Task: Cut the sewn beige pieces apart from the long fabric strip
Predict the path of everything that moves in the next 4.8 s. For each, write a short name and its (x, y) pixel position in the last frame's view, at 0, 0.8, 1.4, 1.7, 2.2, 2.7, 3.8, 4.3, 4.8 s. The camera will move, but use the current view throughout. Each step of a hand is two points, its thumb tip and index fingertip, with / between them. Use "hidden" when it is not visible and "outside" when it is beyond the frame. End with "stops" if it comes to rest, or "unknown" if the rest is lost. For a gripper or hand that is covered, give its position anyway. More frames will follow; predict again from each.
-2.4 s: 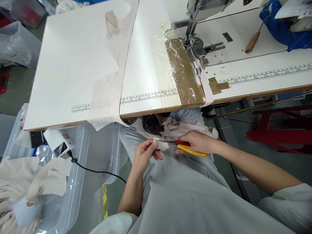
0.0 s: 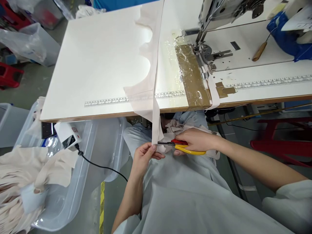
red and yellow handled scissors: (177, 146) (176, 146) (189, 144) (202, 140) (192, 144) (186, 146) (182, 145) (281, 130) (248, 146)
sewn beige fabric piece: (150, 68) (151, 69) (153, 69) (132, 71) (120, 94) (120, 95) (118, 95) (124, 114) (189, 135)
left hand: (157, 144)/(159, 148) (160, 144)/(159, 150) (149, 124)/(151, 127) (138, 140)/(137, 141) (167, 142)/(165, 147) (165, 140)/(165, 147) (176, 140)/(172, 145) (121, 81)/(121, 77) (156, 137)/(154, 139)
right hand: (174, 151)/(186, 146) (172, 151)/(184, 148) (182, 149)/(197, 146) (191, 145)/(203, 145) (185, 150)/(195, 148) (180, 154)/(192, 149) (175, 148)/(186, 145) (250, 134)/(245, 141) (232, 149)/(236, 149)

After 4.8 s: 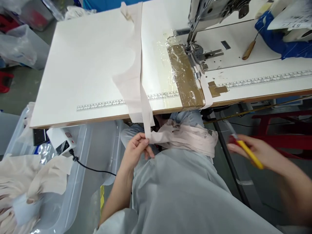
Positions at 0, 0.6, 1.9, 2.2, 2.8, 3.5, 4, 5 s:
red and yellow handled scissors: (242, 144) (174, 145) (181, 147) (196, 146) (189, 143) (183, 141) (180, 143) (177, 139)
sewn beige fabric piece: (135, 68) (138, 72) (141, 72) (131, 81) (100, 104) (107, 106) stops
left hand: (151, 139)/(149, 141) (153, 144)/(154, 148) (147, 131)/(142, 123) (129, 132)/(130, 133) (155, 143)/(156, 140) (161, 138)/(160, 141) (159, 138)/(160, 142) (165, 139)/(164, 143)
right hand: (227, 147)/(231, 147) (169, 154)/(181, 146) (174, 153)/(189, 147) (186, 150)/(200, 147) (180, 147)/(192, 145) (177, 148)/(187, 145) (174, 150)/(186, 145) (169, 146)/(183, 141)

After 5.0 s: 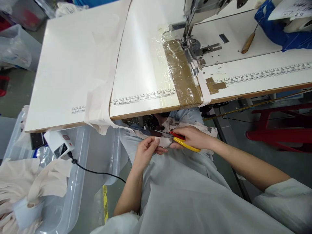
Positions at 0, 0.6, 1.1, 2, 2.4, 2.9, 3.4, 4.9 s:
red and yellow handled scissors: (175, 138) (257, 123) (217, 134) (173, 146) (172, 145) (179, 147) (199, 138) (175, 146)
sewn beige fabric piece: (100, 107) (108, 123) (188, 138) (182, 134) (181, 131) (176, 135) stops
sewn beige fabric piece: hidden hidden (128, 68) (140, 71) (141, 71) (142, 72) (132, 70) (120, 95)
left hand: (164, 139)/(162, 142) (102, 95)/(102, 91) (143, 138)/(144, 141) (152, 147)/(155, 149) (153, 146)/(156, 149) (143, 133)/(138, 127) (130, 144)/(129, 142) (155, 143)/(155, 148)
right hand: (168, 146)/(182, 140) (229, 131)/(228, 134) unknown

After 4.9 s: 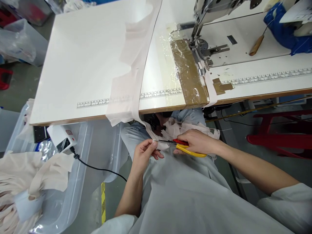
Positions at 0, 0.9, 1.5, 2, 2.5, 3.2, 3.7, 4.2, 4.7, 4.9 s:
red and yellow handled scissors: (178, 145) (184, 140) (192, 145) (198, 149) (175, 145) (173, 144) (184, 145) (197, 139) (187, 144) (183, 144)
sewn beige fabric piece: (127, 91) (128, 91) (169, 123) (184, 135) (183, 132) (184, 130) stops
sewn beige fabric piece: hidden hidden (133, 50) (136, 72) (139, 71) (140, 71) (141, 73) (115, 75) (121, 76) (120, 76)
left hand: (159, 141)/(158, 146) (166, 130)/(162, 129) (130, 84)/(130, 92) (154, 143)/(155, 144) (154, 145)/(155, 148) (155, 144)/(156, 150) (148, 125)/(146, 122) (142, 143)/(143, 142) (161, 143)/(162, 146) (160, 141)/(161, 145)
right hand: (173, 152)/(188, 146) (174, 143)/(182, 143) unknown

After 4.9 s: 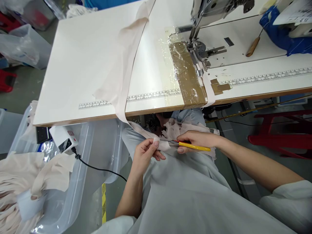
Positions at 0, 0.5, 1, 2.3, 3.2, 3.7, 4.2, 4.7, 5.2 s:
red and yellow handled scissors: (182, 144) (179, 144) (178, 143) (218, 146) (171, 143) (170, 144) (178, 147) (180, 146) (182, 144)
sewn beige fabric piece: (121, 78) (120, 79) (121, 78) (184, 135) (180, 132) (180, 130) (178, 133) stops
sewn beige fabric piece: hidden hidden hidden (135, 69) (136, 72) (137, 72) (139, 73) (116, 80) (112, 96)
left hand: (159, 141)/(161, 145) (158, 140)/(159, 145) (162, 140)/(162, 146) (152, 145)/(153, 146) (151, 145)/(153, 147) (152, 144)/(154, 148) (145, 128)/(141, 123) (138, 144)/(139, 142) (158, 143)/(159, 147)
right hand: (177, 152)/(188, 146) (172, 151)/(189, 144) (171, 149)/(186, 143) (208, 150)/(213, 151) (169, 149)/(179, 144) (167, 149)/(177, 144) (172, 153)/(187, 146) unknown

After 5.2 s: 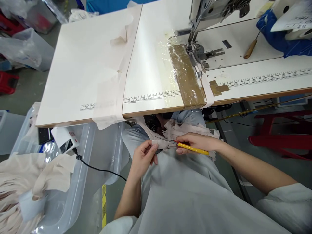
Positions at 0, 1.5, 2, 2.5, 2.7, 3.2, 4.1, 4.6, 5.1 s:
red and yellow handled scissors: (181, 144) (174, 142) (281, 122) (243, 144) (192, 148) (172, 144) (170, 144) (181, 146) (188, 143)
sewn beige fabric piece: (112, 98) (112, 99) (125, 118) (190, 137) (187, 134) (181, 134) (183, 132) (185, 131) (185, 131)
sewn beige fabric piece: hidden hidden (122, 38) (130, 75) (134, 75) (138, 75) (138, 75) (138, 74) (116, 97)
left hand: (158, 143)/(159, 147) (166, 138)/(163, 139) (120, 75)/(118, 77) (149, 140)/(150, 144) (153, 143)/(154, 145) (151, 145)/(153, 147) (153, 145)/(155, 150) (147, 124)/(147, 125) (153, 146)/(155, 141)
right hand: (175, 153)/(187, 147) (167, 146)/(176, 143) (255, 128)/(255, 135) (218, 148)/(222, 149) (185, 155)/(196, 151) (168, 152)/(180, 144) (167, 149)/(177, 144) (175, 152)/(189, 145) (179, 149)/(192, 145)

